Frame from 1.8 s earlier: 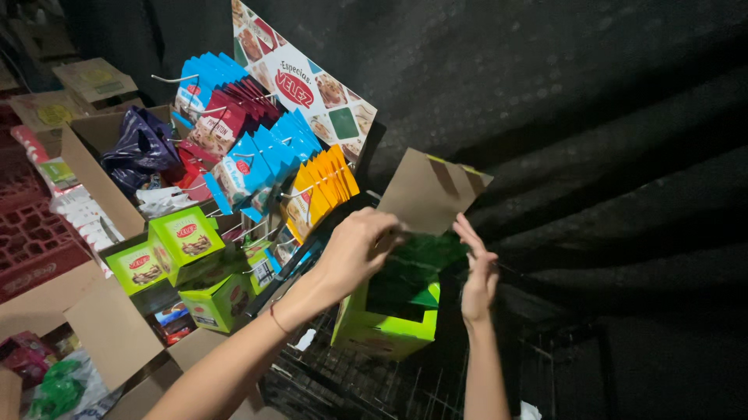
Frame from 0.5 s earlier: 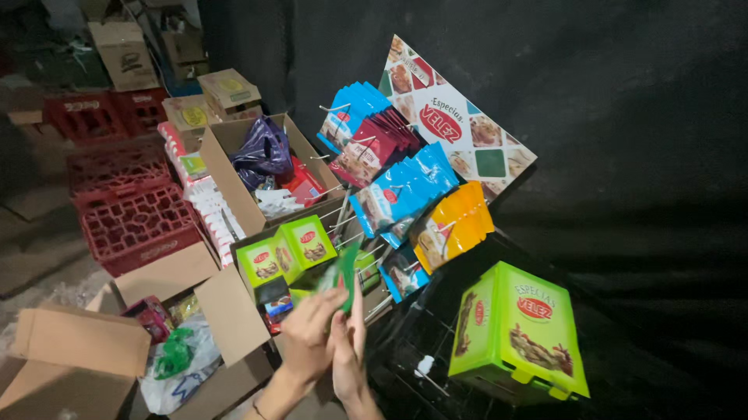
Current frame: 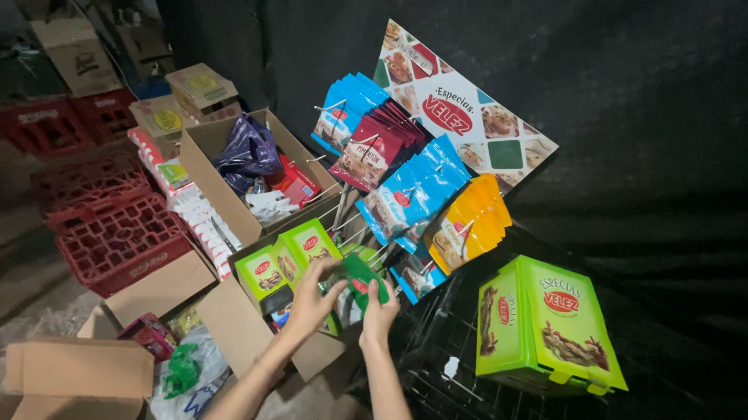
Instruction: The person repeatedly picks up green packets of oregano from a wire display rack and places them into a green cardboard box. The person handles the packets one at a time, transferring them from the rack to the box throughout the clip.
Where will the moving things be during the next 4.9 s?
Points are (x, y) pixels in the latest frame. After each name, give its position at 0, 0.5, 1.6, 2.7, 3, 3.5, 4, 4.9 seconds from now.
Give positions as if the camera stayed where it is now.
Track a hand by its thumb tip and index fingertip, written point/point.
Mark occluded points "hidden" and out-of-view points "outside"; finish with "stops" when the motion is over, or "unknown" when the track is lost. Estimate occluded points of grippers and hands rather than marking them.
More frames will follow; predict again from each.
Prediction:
green oregano packet: (358, 286) (359, 277) (359, 267) (366, 252) (368, 248) (366, 245) (372, 246) hidden
left hand: (349, 290)/(346, 271) (372, 261)/(371, 251) (368, 259)/(375, 257) (381, 237)/(381, 232) (388, 232)/(370, 231) (381, 227)/(374, 227) (370, 225)/(369, 220) (365, 226)/(367, 216)
right hand: (375, 284)/(378, 281) (370, 262)/(374, 258) (372, 259)/(372, 254) (385, 250)/(386, 242) (386, 250)/(386, 241) (388, 247)/(390, 238) (384, 259)/(411, 252) (548, 400)/(540, 392)

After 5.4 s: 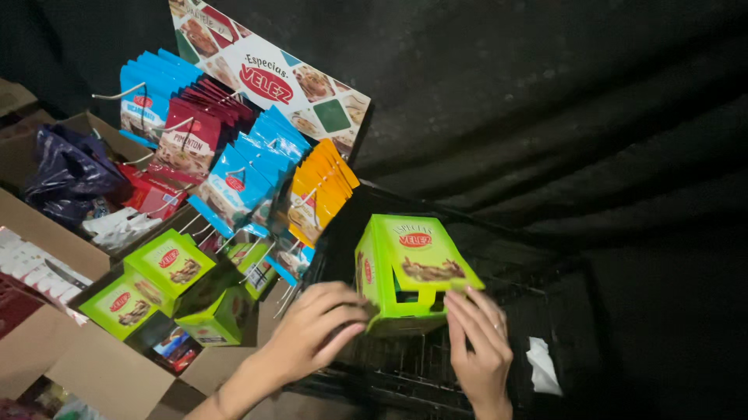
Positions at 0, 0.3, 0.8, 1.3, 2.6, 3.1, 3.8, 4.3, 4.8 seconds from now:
lime green Velez cardboard box with flip lid: (411, 274) (412, 287) (407, 290) (409, 286) (405, 277) stops
green oregano packet: hidden (426, 285) (418, 276) (468, 295) (197, 330) (220, 285) (222, 266) (234, 265) (243, 247)
left hand: (360, 333)/(365, 322) (411, 274)/(427, 251) (399, 247)/(412, 231) (398, 245)/(405, 250) (207, 306)/(200, 316) (220, 251)/(216, 256) (222, 233)/(220, 237) (229, 226)/(228, 225) (246, 203)/(244, 187)
right hand: (452, 321)/(446, 304) (459, 296)/(449, 287) (432, 290)/(424, 283) (538, 277)/(526, 276) (205, 295)/(214, 284) (237, 254)/(249, 259) (252, 243)/(268, 240) (257, 247)/(264, 244) (247, 251)/(261, 248)

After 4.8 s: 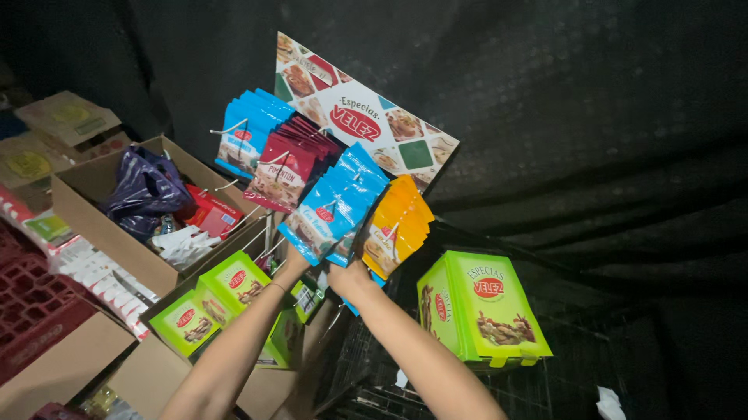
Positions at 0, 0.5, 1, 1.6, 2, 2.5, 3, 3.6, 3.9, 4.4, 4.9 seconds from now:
green oregano packet: hidden hidden hidden (513, 321) (497, 310) (553, 319) (610, 318) (360, 327) (338, 328) (318, 337) (296, 334)
left hand: (329, 226)/(327, 211) (301, 263)/(294, 248) (486, 378)/(483, 371) (463, 299)/(508, 269) (478, 289)/(499, 269) (496, 293)/(495, 280) (460, 298)/(450, 322) (354, 330)/(357, 313) (335, 338)/(336, 322) (330, 338)/(319, 327) (308, 295)/(301, 299)
right hand: (321, 272)/(333, 270) (341, 321)/(335, 294) (506, 384)/(505, 328) (544, 337)/(540, 322) (507, 307)/(506, 305) (608, 310)/(598, 310) (723, 320)/(728, 323) (393, 417)/(389, 403) (386, 336)/(382, 317) (336, 308)/(342, 292) (320, 298)/(315, 291)

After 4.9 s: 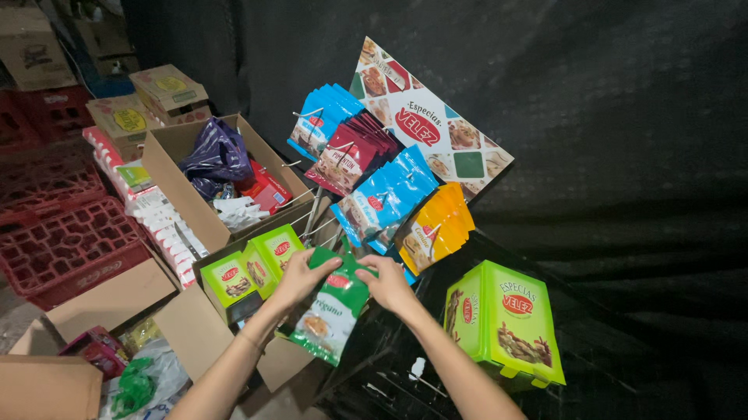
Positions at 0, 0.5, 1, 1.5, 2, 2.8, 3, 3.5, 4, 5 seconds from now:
lime green Velez cardboard box with flip lid: (501, 323) (501, 323) (501, 323) (501, 323) (501, 323) (501, 323) (512, 325) (492, 336) (503, 346) (505, 340)
green oregano packet: (331, 306) (340, 277) (341, 275) (352, 267) (351, 266) (346, 261) stops
green oregano packet: hidden hidden hidden hidden hidden hidden hidden (516, 333) (546, 300) (547, 276)
left hand: (348, 272)/(341, 275) (356, 241)/(349, 246) (356, 242)/(350, 245) (369, 230)/(364, 229) (360, 238)/(346, 215) (523, 396)/(510, 377) (527, 399)/(522, 378) (544, 290)/(547, 269) (555, 305)/(557, 270) (519, 256)/(537, 249)
right hand: (357, 279)/(353, 273) (369, 265)/(374, 275) (371, 278)/(373, 286) (378, 277)/(379, 283) (390, 297)/(384, 294) (536, 419)/(536, 400) (559, 413)/(557, 391) (518, 354)/(517, 334) (566, 299)/(566, 300) (552, 310)/(579, 273)

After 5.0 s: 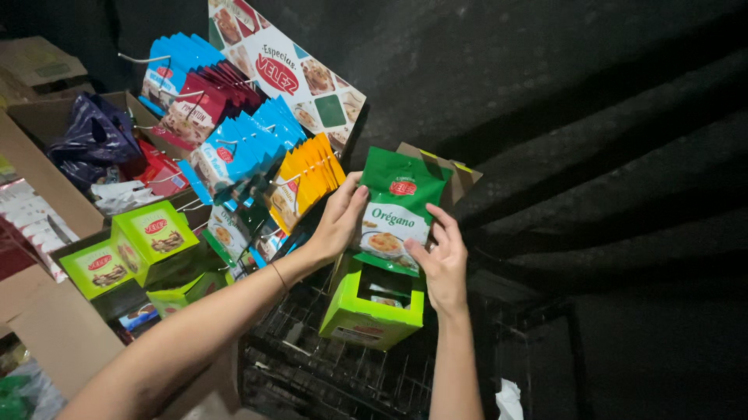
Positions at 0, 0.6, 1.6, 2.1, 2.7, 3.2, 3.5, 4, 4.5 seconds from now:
green oregano packet: (396, 212) (441, 185) (394, 183) (413, 185) (326, 218) (184, 254) (187, 264) (208, 243) (209, 237)
left hand: (363, 192)/(384, 184) (392, 219)/(386, 198) (367, 194)/(382, 173) (379, 222)/(383, 194) (307, 279)/(298, 217) (163, 230)/(156, 220) (184, 229)/(181, 228) (205, 206)/(201, 208) (208, 196)/(205, 198)
right hand: (403, 247)/(431, 209) (424, 238)/(453, 225) (421, 235)/(439, 218) (405, 243)/(421, 222) (354, 255)/(326, 264) (186, 243)/(187, 226) (206, 235)/(205, 227) (233, 230)/(238, 226) (240, 229)/(249, 234)

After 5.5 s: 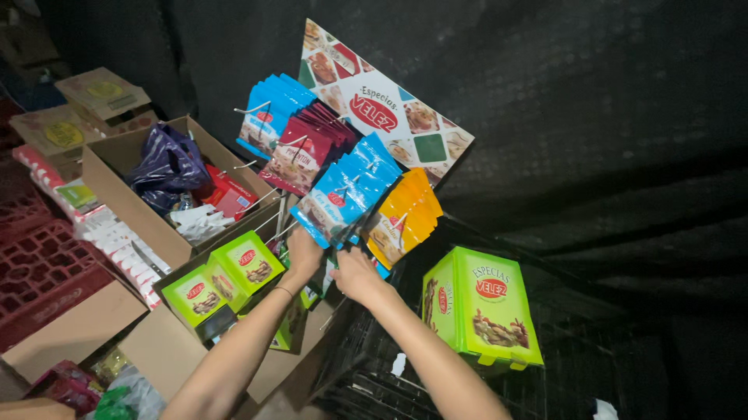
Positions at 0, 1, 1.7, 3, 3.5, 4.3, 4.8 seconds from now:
lime green Velez cardboard box with flip lid: (480, 307) (480, 307) (488, 326) (480, 338) stops
green oregano packet: (328, 268) (314, 263) stops
green oregano packet: hidden hidden hidden (495, 310) (562, 283) (526, 255) (518, 250)
left hand: (330, 233)/(325, 234) (387, 322)/(384, 316) (487, 333)/(538, 313) (520, 301)/(515, 259) (538, 306)/(514, 249) (507, 258)/(502, 239) (498, 248)/(496, 238)
right hand: (333, 279)/(345, 268) (435, 342)/(425, 328) (559, 391)/(549, 379) (512, 308)/(511, 305) (609, 296)/(613, 298) (540, 276)/(543, 262) (534, 287)/(530, 268)

